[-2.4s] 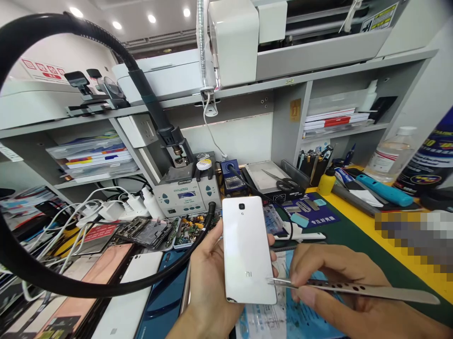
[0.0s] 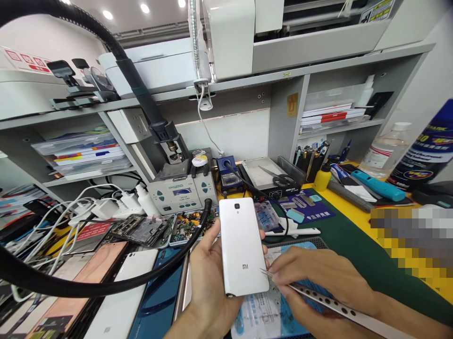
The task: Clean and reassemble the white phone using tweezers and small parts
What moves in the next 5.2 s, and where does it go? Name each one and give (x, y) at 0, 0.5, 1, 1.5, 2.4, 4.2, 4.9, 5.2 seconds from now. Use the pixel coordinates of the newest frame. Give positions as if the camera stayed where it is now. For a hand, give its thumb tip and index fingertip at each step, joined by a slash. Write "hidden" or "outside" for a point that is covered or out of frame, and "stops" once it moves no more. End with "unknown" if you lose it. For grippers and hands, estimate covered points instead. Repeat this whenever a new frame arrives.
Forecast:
white Xiaomi phone with chipped corner: (243, 247) (243, 246) (242, 246) (243, 246) (242, 247) (241, 249) (246, 255) (245, 256)
perforated metal tweezers: (337, 307) (325, 304) (323, 306) (324, 308) (320, 309) hidden (327, 299) (328, 300)
left hand: (224, 220)/(252, 218) (226, 218)/(255, 220) (222, 217)/(252, 217) (223, 218)/(256, 220) (229, 220)/(257, 221) (226, 218)/(258, 222) (231, 217)/(266, 230) (231, 218)/(265, 229)
right hand: (286, 281)/(278, 287) (290, 280)/(279, 291) (292, 285)/(278, 294) (291, 284)/(278, 293) (294, 289)/(281, 297) unknown

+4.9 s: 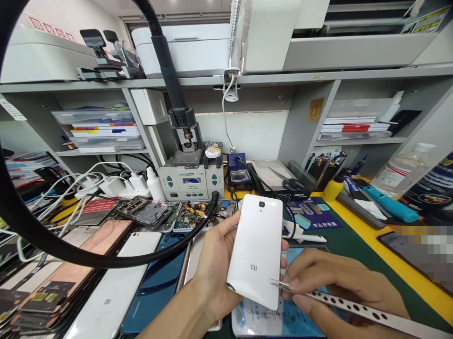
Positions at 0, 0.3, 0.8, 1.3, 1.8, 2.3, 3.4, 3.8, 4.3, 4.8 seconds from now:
white Xiaomi phone with chipped corner: (258, 250) (257, 251) (256, 250) (256, 247) (255, 246) (252, 244) (250, 241) stops
perforated metal tweezers: (347, 304) (348, 306) (350, 299) (349, 302) (338, 309) (334, 302) (322, 302) (324, 297) (321, 299) (320, 296)
left hand: (246, 211)/(280, 229) (246, 211)/(280, 227) (247, 211)/(279, 228) (241, 209)/(279, 225) (243, 211)/(278, 222) (238, 209)/(271, 219) (236, 212)/(266, 218) (239, 214)/(264, 216) (238, 215)/(260, 215) (238, 214)/(258, 214)
right hand: (295, 292)/(296, 302) (298, 292)/(301, 304) (294, 287)/(295, 291) (295, 287)/(296, 297) (301, 291)/(292, 297) (297, 286)/(293, 292) (297, 292)/(284, 287) (295, 286)/(284, 282) (291, 284)/(280, 280) (290, 283)/(277, 278)

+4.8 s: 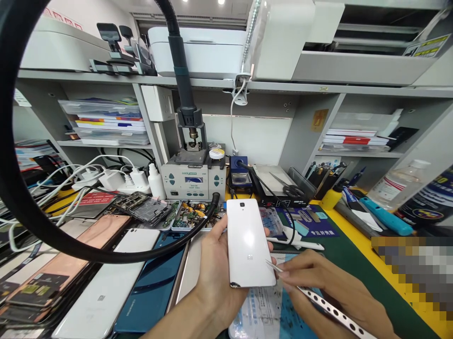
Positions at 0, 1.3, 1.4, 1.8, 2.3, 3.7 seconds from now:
white Xiaomi phone with chipped corner: (249, 243) (248, 240) (250, 242) (291, 275) (294, 261) (308, 253)
perforated metal tweezers: (321, 302) (342, 251) (349, 245) (348, 249) (360, 248) (390, 250)
left hand: (241, 216)/(260, 217) (235, 212)/(260, 216) (238, 211)/(261, 217) (282, 240)/(295, 237) (320, 288)/(293, 260) (271, 232)/(267, 241)
right hand: (291, 288)/(279, 282) (307, 239)/(299, 232) (312, 224)/(297, 218) (291, 234)/(278, 232) (303, 227)/(291, 227) (324, 223)/(306, 216)

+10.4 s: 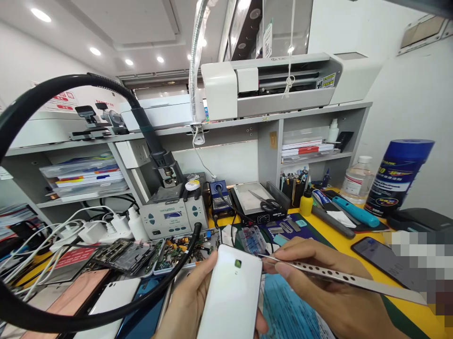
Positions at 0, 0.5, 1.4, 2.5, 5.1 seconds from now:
white Xiaomi phone with chipped corner: (230, 301) (231, 299) (234, 302) (236, 305) (238, 277)
perforated metal tweezers: (335, 275) (329, 291) (317, 252) (310, 248) (316, 275)
left hand: (219, 248)/(267, 273) (219, 247)/(266, 271) (225, 253)/(265, 283) (229, 255)/(267, 287) (226, 247)/(245, 262)
right hand: (282, 263)/(277, 264) (283, 271)/(274, 268) (276, 249)/(277, 256) (274, 249)/(278, 257) (263, 257)/(260, 264)

